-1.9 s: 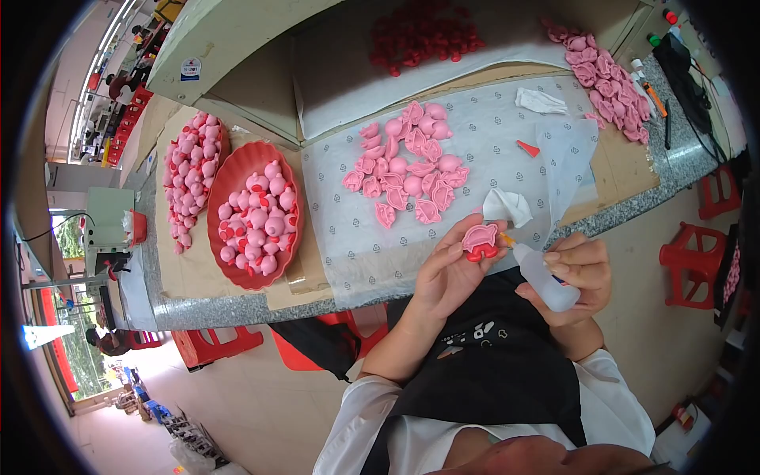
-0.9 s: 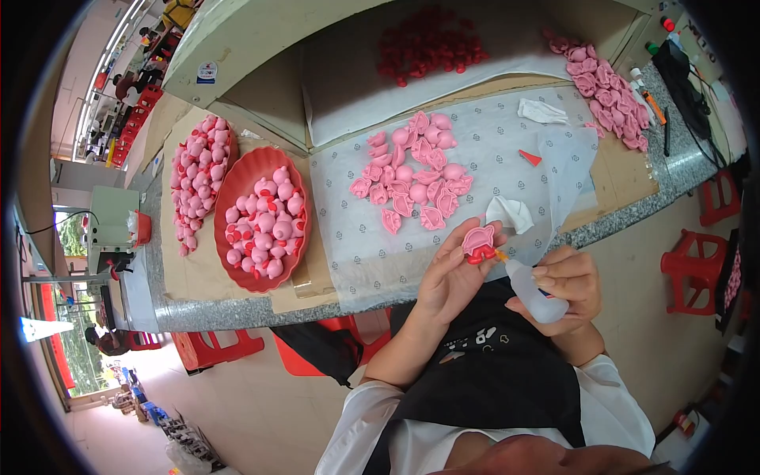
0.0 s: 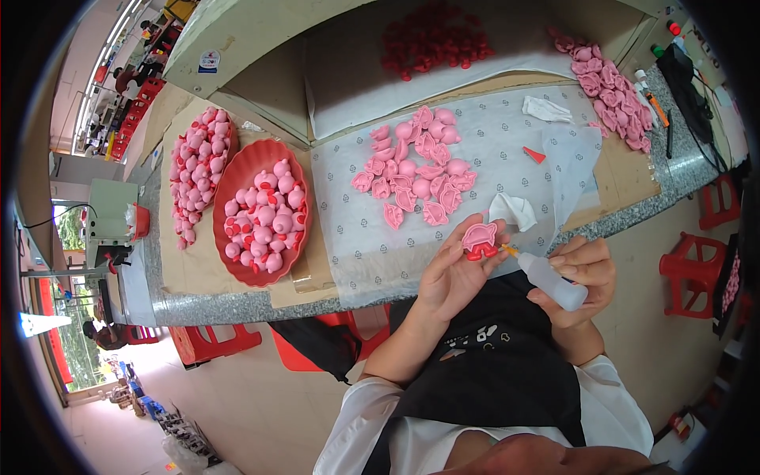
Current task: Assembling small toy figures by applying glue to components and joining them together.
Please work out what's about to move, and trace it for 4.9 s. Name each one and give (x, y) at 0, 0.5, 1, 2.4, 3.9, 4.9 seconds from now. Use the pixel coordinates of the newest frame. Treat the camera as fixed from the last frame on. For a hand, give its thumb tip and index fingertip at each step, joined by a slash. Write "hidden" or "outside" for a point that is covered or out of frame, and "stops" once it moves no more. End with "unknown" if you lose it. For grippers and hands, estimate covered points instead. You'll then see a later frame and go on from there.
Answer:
translucent glue bottle with orange nozzle: (550, 281) (541, 294) hidden (589, 240) (559, 245) (543, 243)
pink toy half with red feet: (480, 240) (481, 240) (483, 241) (460, 241) (512, 254) (511, 268)
right hand: (519, 299)/(563, 272) (510, 312)/(552, 283) unknown

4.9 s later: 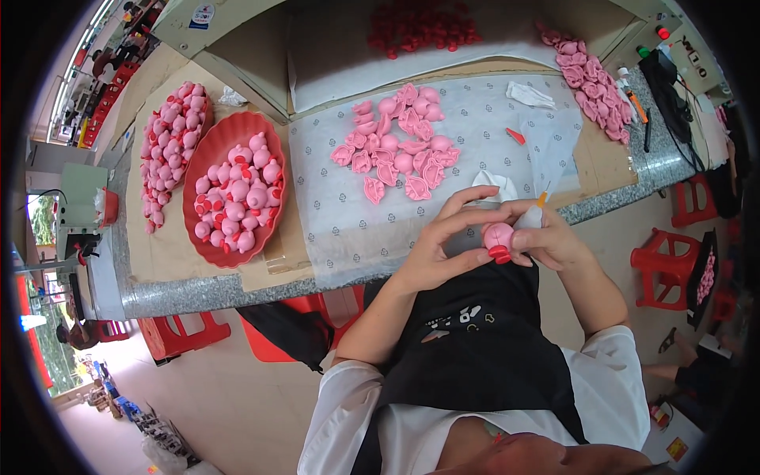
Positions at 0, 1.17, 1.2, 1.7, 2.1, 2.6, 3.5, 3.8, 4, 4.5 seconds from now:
translucent glue bottle with orange nozzle: (530, 218) (515, 266) (514, 267) (510, 252) (513, 243) (501, 201) (531, 222) (556, 227) (530, 261) (533, 245)
pink toy half with red feet: (499, 243) (471, 256) (471, 256) (457, 250) (462, 242) (429, 227) (454, 233) (452, 229) (456, 230) (448, 217)
rounded pink toy shell: (499, 235) (476, 254) (475, 255) (459, 249) (462, 241) (426, 222) (451, 228) (457, 226) (461, 226) (452, 213)
crumpled white tissue: (495, 186) (495, 186) (495, 186) (495, 186) (495, 186) (484, 185) (489, 237) (521, 214) (489, 234) (495, 232)
left hand: (489, 258)/(499, 215) (471, 268)/(467, 245) (470, 269)/(467, 247) (440, 261)/(438, 241) (448, 258)/(444, 235) (415, 229)/(434, 208) (449, 240)/(452, 212) (475, 240)/(454, 211) (473, 233)/(462, 209) (461, 216)/(449, 198)
right hand: (514, 241)/(492, 226) (470, 273)/(481, 236) (470, 273)/(480, 237) (465, 266)/(471, 241) (469, 256)/(476, 236) (500, 200)/(503, 183) (489, 233)/(493, 228) (526, 212)/(533, 209) (490, 235)/(501, 228) (495, 233)/(507, 220)

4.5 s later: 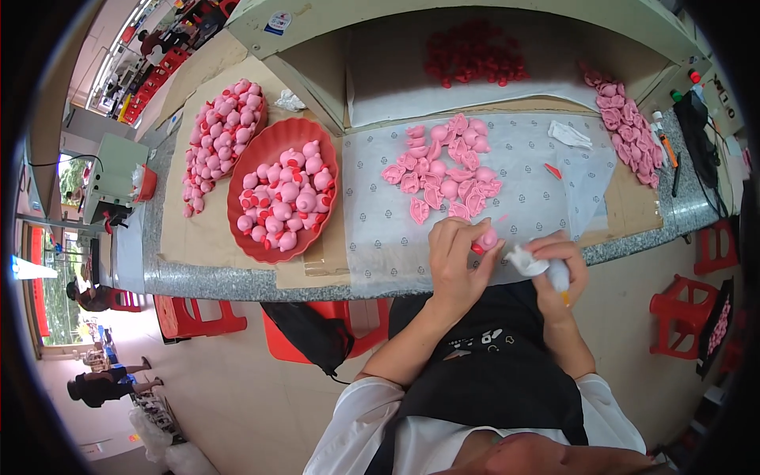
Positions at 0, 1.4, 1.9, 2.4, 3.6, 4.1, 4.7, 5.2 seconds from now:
translucent glue bottle with orange nozzle: (558, 275) (548, 243) (527, 264) (539, 263) (510, 244) (515, 232) (509, 247) (556, 145)
pink toy half with red feet: (483, 242) (483, 245) (480, 241) (483, 247) (471, 247) (442, 223) hidden hidden
rounded pink toy shell: (487, 239) (481, 242) (480, 238) (488, 244) (474, 242) (444, 218) hidden hidden
crumpled white tissue: (525, 260) (519, 228) (488, 251) (509, 233) hidden (504, 232) (478, 242) (534, 218)
left hand: (495, 243)/(486, 224) (468, 253)/(485, 226) (470, 248)/(492, 228) (497, 256)/(481, 229) (460, 227)/(484, 232) (421, 203)/(449, 221) (452, 224)/(472, 231) (320, 178)/(298, 153)
right hand: (525, 262)/(537, 250) (530, 245)/(535, 227) (495, 260)/(501, 244) (505, 258)/(511, 234) (477, 259)/(471, 229) (509, 234)/(510, 216) (482, 237)/(482, 224) (536, 145)/(535, 129)

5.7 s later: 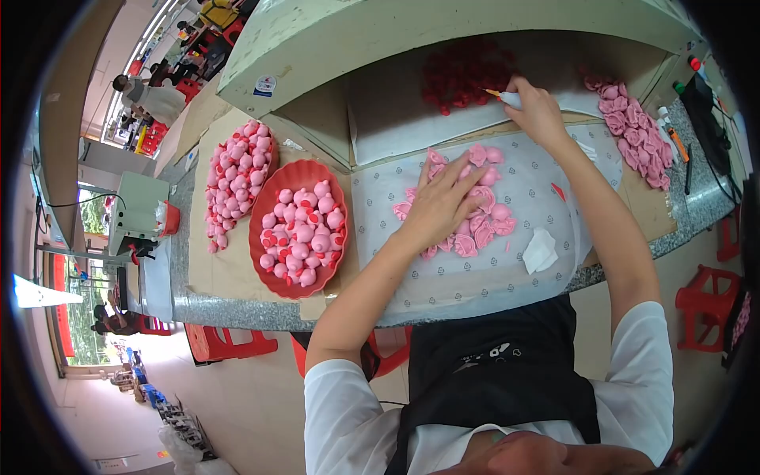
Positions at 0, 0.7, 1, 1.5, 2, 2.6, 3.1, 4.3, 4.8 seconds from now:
translucent glue bottle with orange nozzle: (512, 100) (561, 247) (556, 265) (545, 272) (548, 268) (540, 285) (545, 298) (571, 274) (558, 337)
hollow pink toy half: hidden (489, 224) (506, 256) (502, 269) (505, 266) (505, 281) hidden (488, 274) (504, 286)
red toy feet piece: hidden (529, 237) (522, 256) (515, 262) (519, 265) (519, 281) (525, 290) (491, 290) (499, 302)
left hand: (482, 197)/(475, 162) (487, 233)/(485, 205) (501, 270)/(502, 243) (495, 274)/(495, 258) (499, 264)/(490, 267) (512, 285)/(495, 283) (519, 291)/(498, 290) (469, 282)/(491, 252) (482, 290)/(509, 266)
right hand: (507, 107)/(512, 92) (529, 249)/(532, 223) (518, 267)/(521, 242) (507, 278)/(512, 252) (511, 278)/(510, 256) (507, 294)/(511, 274) (512, 299)/(516, 284) (568, 289)/(574, 247) (530, 359)/(573, 328)

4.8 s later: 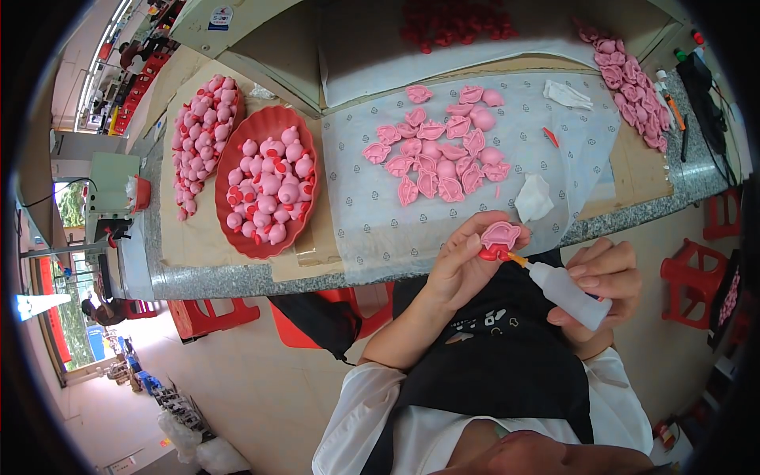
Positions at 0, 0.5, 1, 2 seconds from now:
translucent glue bottle with orange nozzle: (568, 294) (555, 293) (552, 292) (558, 288)
right hand: (535, 320)/(587, 284) (522, 314)/(568, 283) (518, 316)/(566, 285) (522, 305)/(570, 281)

